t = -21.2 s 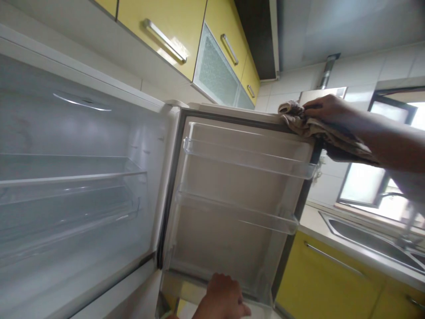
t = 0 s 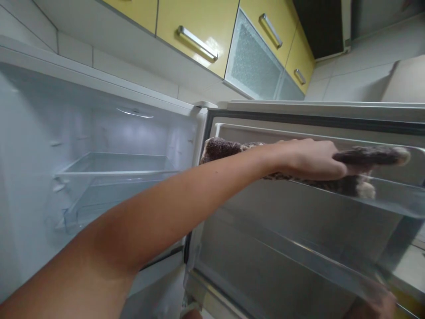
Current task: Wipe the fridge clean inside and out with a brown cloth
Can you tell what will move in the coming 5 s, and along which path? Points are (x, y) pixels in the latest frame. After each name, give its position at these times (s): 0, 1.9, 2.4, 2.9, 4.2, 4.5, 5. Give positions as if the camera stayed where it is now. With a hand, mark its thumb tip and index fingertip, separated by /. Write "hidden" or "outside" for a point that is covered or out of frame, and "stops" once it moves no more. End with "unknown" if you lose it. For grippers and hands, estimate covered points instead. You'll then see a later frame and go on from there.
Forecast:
brown patterned cloth: (319, 173) (299, 237) (223, 193) (275, 212) (247, 203) (281, 217) (296, 237)
fridge door with clear shelves: hidden hidden hidden (289, 224) (275, 212) (275, 206) (277, 208)
left hand: (365, 169)/(342, 176) (314, 248)/(278, 238) (211, 180)/(218, 179) (266, 196)/(269, 193) (239, 194)/(256, 201) (278, 213)/(292, 229) (302, 230)/(285, 233)

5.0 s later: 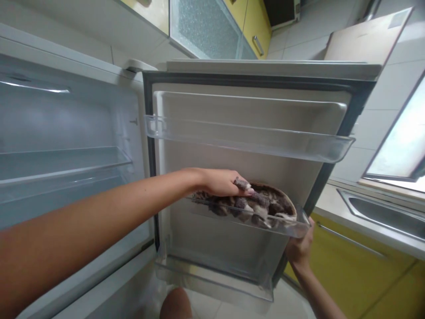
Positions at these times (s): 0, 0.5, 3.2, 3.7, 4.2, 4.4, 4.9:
brown patterned cloth: (251, 204) (214, 196) (195, 246) (189, 259) (223, 275) (212, 277) (225, 284)
left hand: (255, 197)/(242, 202) (208, 193)/(211, 189) (202, 253)/(213, 245) (174, 273)/(179, 262) (164, 271)/(173, 262) (165, 270)/(170, 267) (156, 271)/(160, 273)
right hand: (300, 222)/(294, 214) (303, 223)/(294, 215) (299, 221)/(290, 213) (198, 259)/(195, 245) (202, 264)/(208, 273) (195, 267)/(196, 275) (202, 279)/(201, 283)

